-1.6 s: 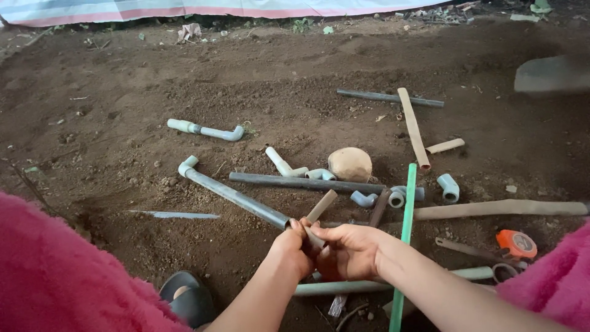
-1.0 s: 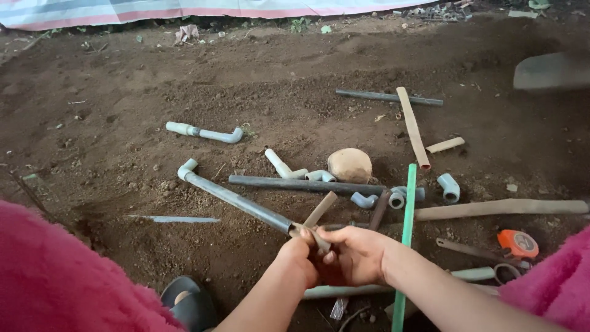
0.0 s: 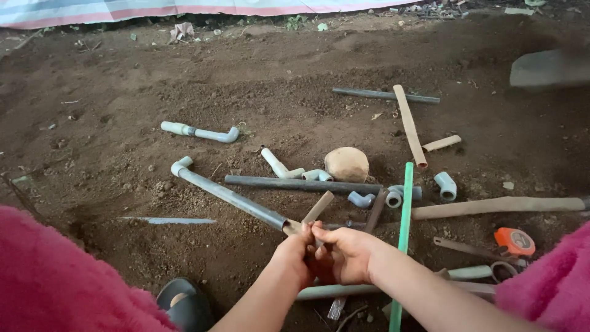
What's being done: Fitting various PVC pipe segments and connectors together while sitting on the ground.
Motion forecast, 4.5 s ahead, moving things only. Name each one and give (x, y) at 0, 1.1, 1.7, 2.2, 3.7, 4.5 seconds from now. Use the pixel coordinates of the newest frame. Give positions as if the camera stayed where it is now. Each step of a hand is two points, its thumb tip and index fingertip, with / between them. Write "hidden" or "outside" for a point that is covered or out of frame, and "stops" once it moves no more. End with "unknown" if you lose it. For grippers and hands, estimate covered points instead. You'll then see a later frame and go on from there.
grey pipe with elbow fitting: (230, 196) (234, 177) (230, 181) (212, 189) (151, 213) (160, 211)
maroon hose joined to dark pipe: (475, 288) (475, 288) (475, 288) (475, 288) (450, 253) (450, 267)
short tan tube insert: (297, 229) (307, 220) (293, 215) (276, 227) (275, 215) (287, 221)
left hand: (305, 222)/(316, 225) (295, 199)/(305, 200) (292, 205)/(300, 202) (219, 211)/(248, 200) (181, 217)/(220, 208) (193, 217)/(236, 211)
right hand: (315, 230)/(310, 235) (309, 217)/(313, 226) (301, 218)/(316, 246) (290, 243)/(299, 261) (307, 235)/(307, 223) (293, 240)/(299, 227)

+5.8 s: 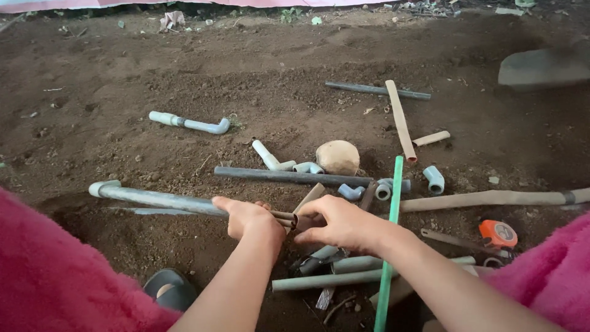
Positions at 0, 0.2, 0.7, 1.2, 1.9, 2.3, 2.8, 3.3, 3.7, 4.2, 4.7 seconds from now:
grey pipe with elbow fitting: (171, 201) (163, 201) (166, 200) (150, 194) (152, 206) (122, 199) (122, 197) (142, 200) (158, 191) (169, 203) (161, 182)
maroon hose joined to dark pipe: (466, 271) (453, 261) (452, 263) (444, 256) (447, 245) (447, 242) (450, 242) (454, 246) (449, 239) (449, 244) (451, 244)
short tan tube insert: (282, 219) (279, 215) (280, 219) (273, 213) (275, 211) (263, 212) (254, 209) (256, 216) (259, 203) (261, 212) hidden
left hand: (213, 200)/(249, 206) (212, 199)/(250, 206) (218, 196)/(257, 205) (229, 190)/(271, 202) (219, 190)/(238, 198) (205, 191)/(217, 200) (204, 196)/(211, 199) (221, 200)/(221, 214) (222, 181)/(223, 186) (215, 194)/(229, 197) (235, 183)/(232, 190)
right hand: (284, 228)/(294, 230) (290, 230)/(293, 229) (302, 237)/(288, 225) (298, 232)/(294, 224) (297, 226)/(297, 220) (302, 235)/(310, 225) (298, 229)/(297, 205) (297, 236)/(291, 220) (303, 223)/(299, 203) (294, 229)/(296, 215) (291, 218)/(292, 209)

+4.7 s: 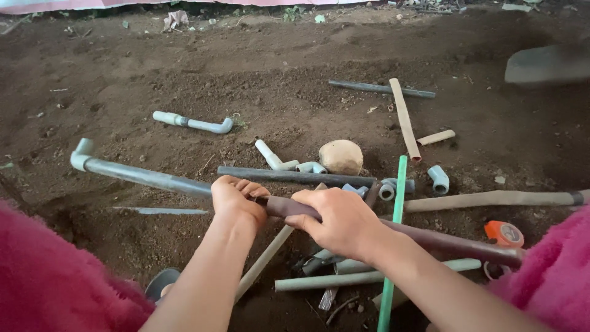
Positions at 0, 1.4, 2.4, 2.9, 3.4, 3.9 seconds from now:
grey pipe with elbow fitting: (161, 181) (189, 210) (205, 200) (75, 128) (6, 208) (23, 258)
maroon hose joined to dark pipe: (452, 243) (463, 246) (455, 256) (399, 240) (327, 217) (294, 226)
left hand: (235, 182)/(232, 189) (258, 227)/(253, 231) (228, 209)/(241, 209) (155, 163)/(190, 165) (39, 192)/(85, 177) (85, 246)/(106, 236)
right hand: (291, 217)/(292, 208) (301, 236)/(297, 219) (306, 235)/(303, 217) (318, 232)/(320, 220) (325, 226)/(341, 218) (294, 240)/(290, 229)

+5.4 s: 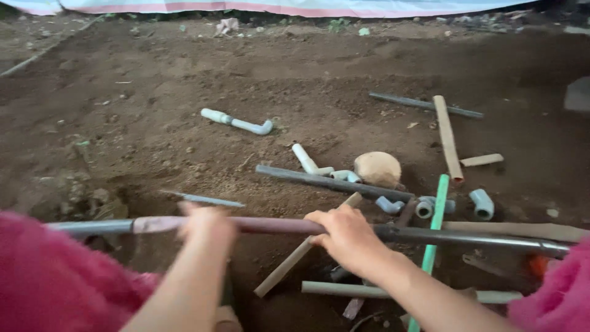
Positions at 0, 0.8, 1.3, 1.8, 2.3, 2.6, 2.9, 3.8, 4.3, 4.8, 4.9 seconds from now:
maroon hose joined to dark pipe: (318, 227) (292, 220) (251, 218) (216, 217) (192, 226) (213, 231) (220, 233) (234, 238) stops
bright green pipe: (431, 251) (431, 251) (431, 251) (431, 251) (431, 251) (431, 251) (431, 255) (394, 216) stops
pale grey-green pipe: (396, 293) (396, 293) (396, 293) (396, 293) (396, 293) (396, 293) (396, 293) (396, 293) (416, 285) (421, 273) (421, 272)
left hand: (224, 232)/(201, 223) (258, 186)/(232, 169) (295, 239)/(300, 229) (324, 235)/(326, 222) (276, 239)/(272, 227) (355, 240)/(349, 226) (349, 240)/(343, 230) (326, 253)/(318, 246) (323, 249)/(315, 244) (326, 252)/(323, 245) (326, 251)/(323, 243)
right hand: (313, 241)/(306, 225) (368, 237)/(362, 220) (371, 245)/(364, 225) (372, 226)/(361, 207) (374, 219)/(375, 217) (359, 223)/(351, 218) (414, 266)/(418, 275) (411, 245)/(406, 250) (403, 286)/(395, 301) (404, 273)/(410, 286) (405, 270)/(408, 283)

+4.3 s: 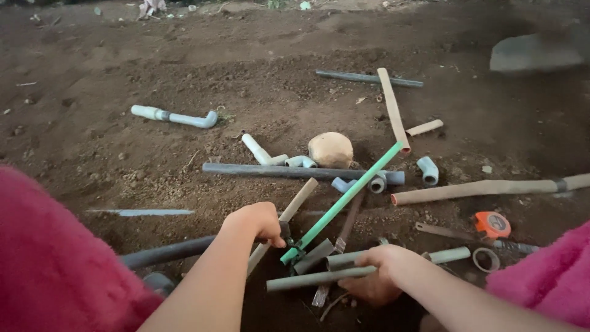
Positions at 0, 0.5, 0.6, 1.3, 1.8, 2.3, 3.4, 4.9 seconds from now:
maroon hose joined to dark pipe: (171, 251) (172, 254) (173, 253) (164, 245) (162, 245) (165, 246) (160, 257) (168, 255)
pale grey-green pipe: (367, 270) (372, 257) (372, 255) (394, 222) (383, 227) (396, 213) (387, 205) (436, 197)
left hand: (275, 247)/(267, 243) (278, 250)/(276, 242) (279, 249)/(276, 241) (291, 225)/(289, 212) (292, 224)/(290, 212) (293, 224)/(288, 216) (288, 236)/(287, 240) (297, 244)/(292, 233)
right hand: (360, 267)/(354, 282) (360, 253)/(367, 266) (360, 251)/(364, 263) (388, 213)/(391, 221) (377, 216)/(380, 228) (370, 205)/(380, 213) (352, 203)/(357, 212) (414, 198)/(419, 204)

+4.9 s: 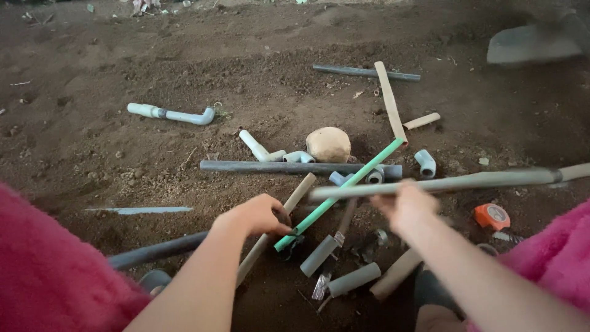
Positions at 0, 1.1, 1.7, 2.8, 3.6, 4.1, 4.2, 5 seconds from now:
maroon hose joined to dark pipe: (161, 251) (168, 264) (139, 262) (139, 254) (141, 254) (145, 256) stops
pale grey-green pipe: (429, 185) (431, 210) stops
tan hose segment: (270, 231) (281, 235) (303, 227) (348, 201) (336, 203) (325, 207) (310, 215) (303, 223)
left hand: (292, 236)/(286, 225) (267, 263)/(256, 254) (279, 248)/(279, 235) (269, 229)/(267, 221) (286, 221)/(280, 225) (280, 223)/(277, 225) (288, 227)/(283, 229) (293, 231)/(291, 235)
right hand: (407, 187)/(412, 193) (337, 211)/(337, 213) (304, 202)/(298, 217) (349, 185)/(344, 193) (315, 192)/(310, 202) (346, 182)/(343, 191) (328, 190)/(325, 200) (308, 216)/(311, 214)

